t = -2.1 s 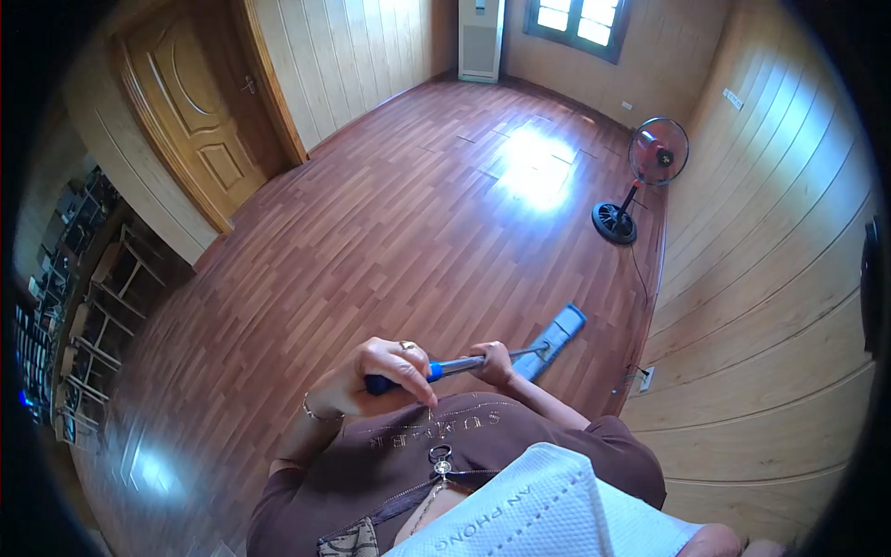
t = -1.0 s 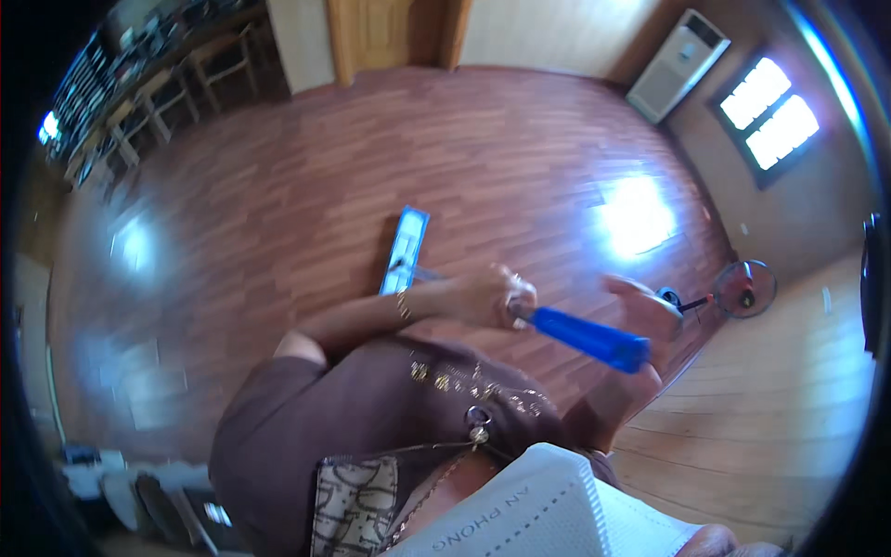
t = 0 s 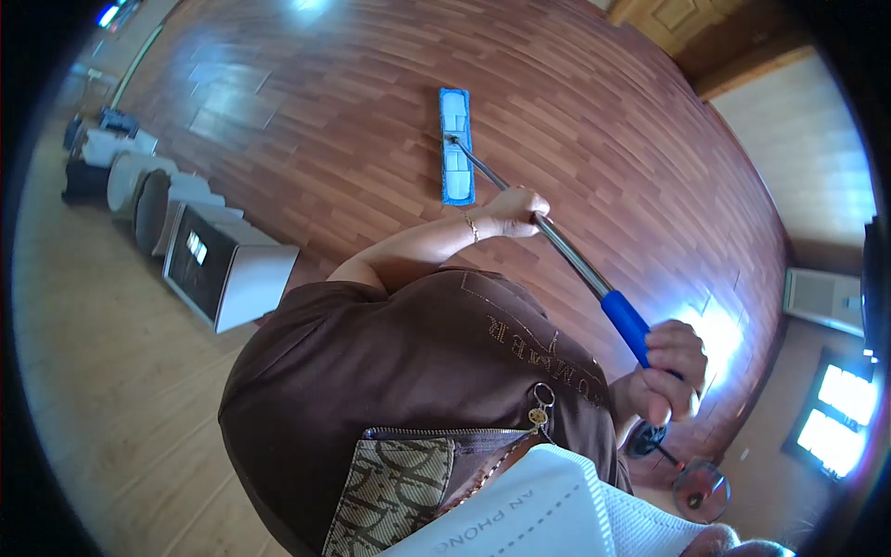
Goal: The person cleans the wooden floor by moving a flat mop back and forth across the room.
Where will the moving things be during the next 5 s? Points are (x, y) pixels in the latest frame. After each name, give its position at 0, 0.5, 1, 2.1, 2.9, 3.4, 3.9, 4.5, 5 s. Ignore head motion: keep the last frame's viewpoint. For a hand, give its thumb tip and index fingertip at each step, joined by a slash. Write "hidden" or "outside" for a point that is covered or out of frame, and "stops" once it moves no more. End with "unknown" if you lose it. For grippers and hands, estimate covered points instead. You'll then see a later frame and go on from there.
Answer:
blue flat mop with metal handle: (501, 185) (398, 195) (423, 234) (385, 153) (595, 251) (605, 300) (598, 221) (495, 104) (400, 192)
left hand: (548, 223)/(528, 218) (451, 198)/(432, 207) (463, 243)/(463, 236) (397, 165)/(399, 161) (570, 299)/(572, 297) (566, 348)/(571, 345) (581, 268)/(583, 266) (510, 140)/(498, 139) (428, 187)/(415, 194)
right hand: (651, 441)/(653, 374) (606, 346)/(579, 294) (735, 413)/(695, 390) (468, 235)/(465, 228) (612, 478)/(626, 468) (584, 515)/(582, 500) (628, 437)/(637, 421) (588, 266)/(620, 245) (567, 260)/(568, 250)

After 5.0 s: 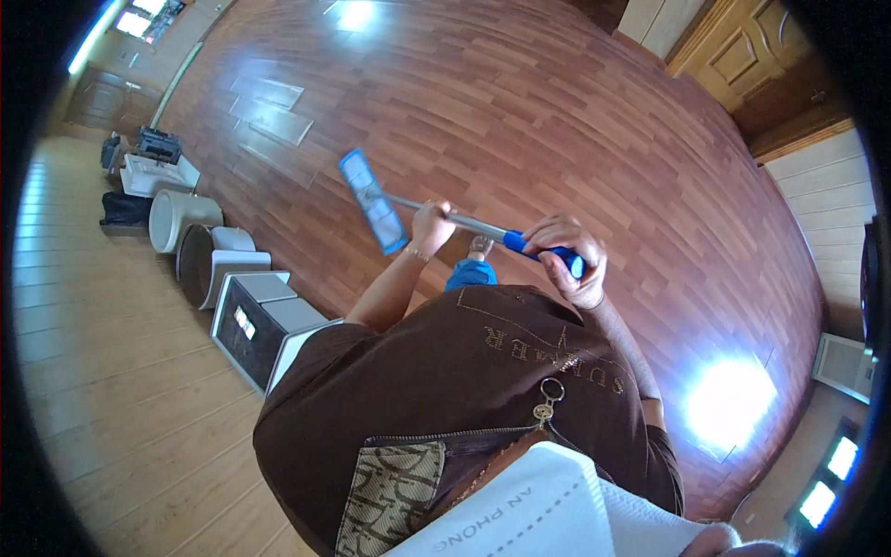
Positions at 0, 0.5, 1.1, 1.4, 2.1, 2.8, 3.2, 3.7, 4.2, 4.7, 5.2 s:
blue flat mop with metal handle: (422, 209) (389, 210) (537, 170) (605, 227) (631, 266) (523, 141) (414, 163) (378, 222) (403, 193) (531, 174) (614, 281)
left hand: (456, 211)/(444, 216) (421, 218)/(417, 218) (550, 223)/(545, 219) (590, 288)/(586, 276) (608, 312)/(610, 313) (548, 183)/(538, 177) (460, 176)/(448, 178) (413, 224)/(404, 230) (445, 201)/(435, 208) (559, 218)/(547, 216) (601, 336)/(605, 334)
right hand: (538, 256)/(540, 249) (506, 192)/(508, 188) (605, 312)/(615, 316) (550, 391)/(604, 375) (579, 433)/(598, 424) (557, 258)/(562, 249) (502, 241)/(501, 231) (481, 244)/(470, 237) (508, 237)/(496, 235) (572, 334)/(574, 303) (588, 490)/(609, 483)

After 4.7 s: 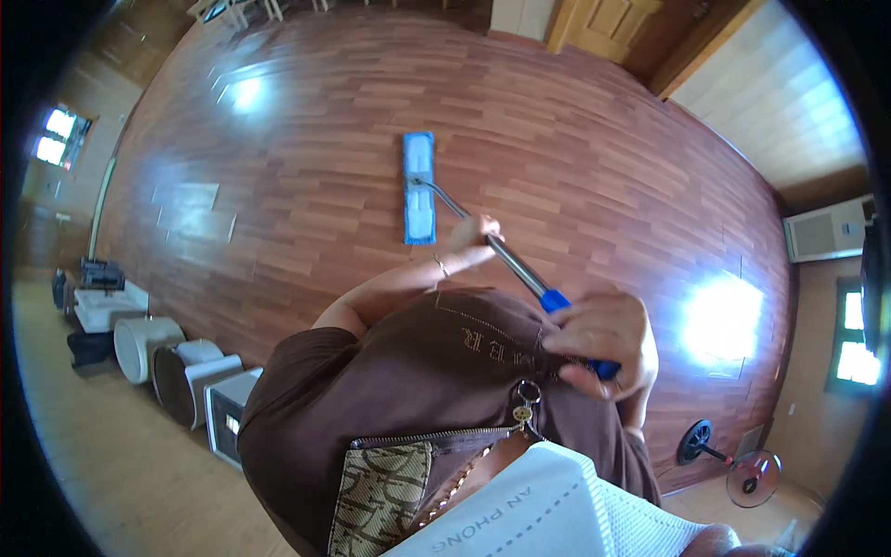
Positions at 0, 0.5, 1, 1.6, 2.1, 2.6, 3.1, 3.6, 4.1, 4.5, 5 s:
blue flat mop with metal handle: (465, 216) (579, 290) (563, 261) (454, 181) (361, 203) (329, 269) (346, 289) (389, 208) (394, 227) (378, 225) (431, 151)
left hand: (503, 242)/(491, 244) (582, 337)/(584, 333) (572, 290)/(568, 289) (482, 202)/(477, 197) (393, 208)/(388, 205) (349, 262)/(347, 261) (365, 262)/(360, 273) (402, 244)/(387, 242) (445, 384)/(368, 353) (362, 350)/(362, 353) (400, 242)/(396, 241)
right hand: (561, 375)/(553, 347) (625, 495)/(642, 483) (610, 422)/(619, 414) (504, 288)/(509, 280) (437, 263)/(434, 252) (420, 258)/(413, 255) (429, 239)/(423, 238) (483, 320)/(462, 307) (392, 297)/(387, 283) (372, 277)/(370, 276) (400, 193)/(403, 191)

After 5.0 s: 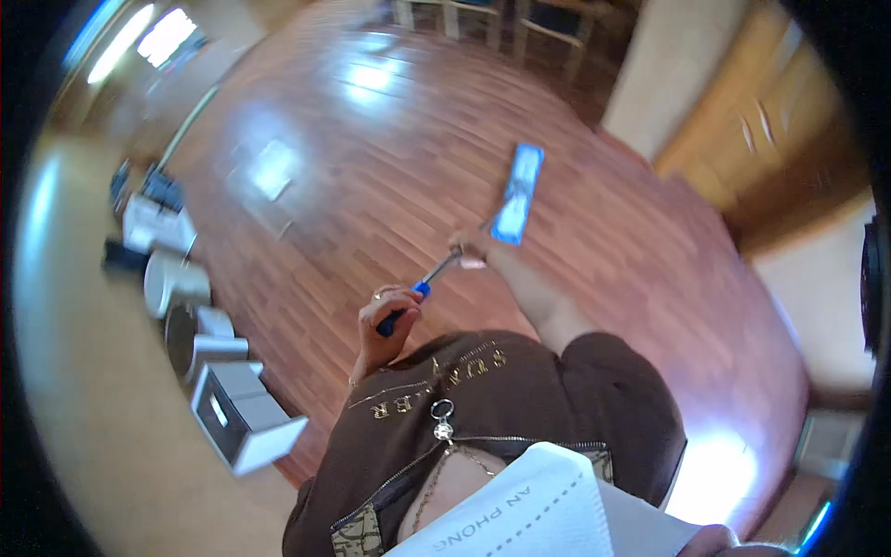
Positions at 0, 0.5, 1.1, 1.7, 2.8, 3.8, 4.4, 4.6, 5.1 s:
blue flat mop with metal handle: (482, 231) (574, 306) (594, 433) (587, 443) (550, 442) (525, 354) (419, 323) (437, 324) (587, 362)
left hand: (411, 314)/(408, 313) (471, 337)/(469, 336) (511, 408)/(569, 391) (333, 504)/(385, 535) (584, 403)/(662, 366) (337, 468)/(372, 448) (281, 478)/(282, 446) (259, 452)/(265, 420) (445, 385)/(459, 362)
right hand: (448, 254)/(451, 253) (529, 295)/(536, 298) (566, 380)/(565, 392) (597, 417)/(594, 420) (545, 407)/(547, 418) (474, 344)/(479, 339) (378, 334)/(382, 328) (387, 331)/(394, 327) (525, 335)/(533, 334)

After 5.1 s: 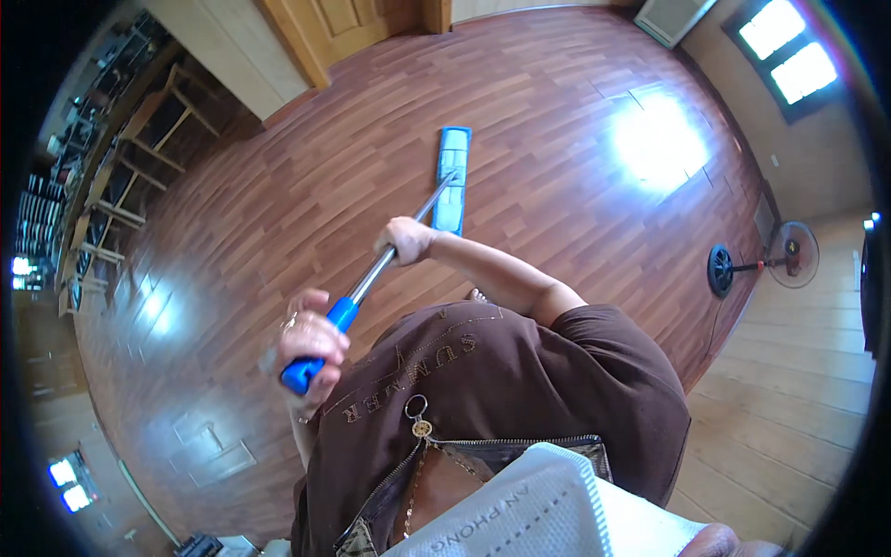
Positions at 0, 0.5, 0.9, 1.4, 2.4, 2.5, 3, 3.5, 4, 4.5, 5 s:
blue flat mop with metal handle: (420, 216) (552, 197) (584, 240) (573, 248) (435, 119) (413, 122) (305, 198) (286, 284) (333, 255) (404, 146) (467, 141)
left hand: (339, 380)/(328, 355) (467, 243)/(464, 244) (519, 232)/(518, 225) (509, 212)/(509, 203) (440, 190)/(435, 189) (437, 199)/(434, 198) (373, 230)/(371, 232) (337, 400)/(342, 398) (356, 477)/(359, 458) (352, 249)/(345, 248) (397, 195)/(389, 193)
right hand: (388, 266)/(391, 258) (513, 226)/(511, 221) (547, 244)/(551, 248) (534, 234)/(541, 248) (416, 163)/(428, 156) (399, 171)/(411, 161) (327, 247)/(318, 227) (335, 337)/(322, 324) (363, 332)/(360, 313) (389, 197)/(404, 188) (453, 171)/(455, 168)

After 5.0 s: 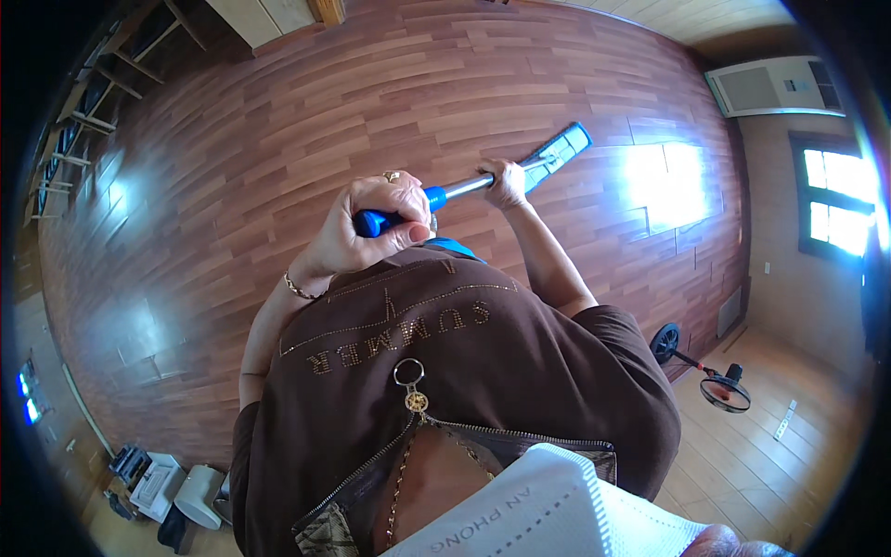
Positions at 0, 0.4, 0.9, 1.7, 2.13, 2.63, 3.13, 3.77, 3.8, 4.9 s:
blue flat mop with metal handle: (515, 170) (495, 215) (403, 234) (218, 178) (243, 144) (317, 161) (391, 221) (245, 196) (236, 215) (276, 251)
left hand: (427, 239)/(419, 235) (402, 308)/(396, 303) (379, 423)/(364, 425) (299, 167)/(271, 145) (304, 165)/(297, 147) (393, 182)/(381, 132) (491, 262)/(479, 247) (306, 180)/(297, 186) (292, 193)/(283, 202) (332, 216)/(319, 232)
right hand: (476, 176)/(480, 173) (460, 214)/(468, 211) (382, 234)/(399, 229) (275, 190)/(262, 167) (310, 152)/(308, 135) (502, 204)/(511, 179) (666, 415)/(658, 371) (354, 267)/(347, 250) (344, 281)/(331, 267) (410, 286)/(410, 283)

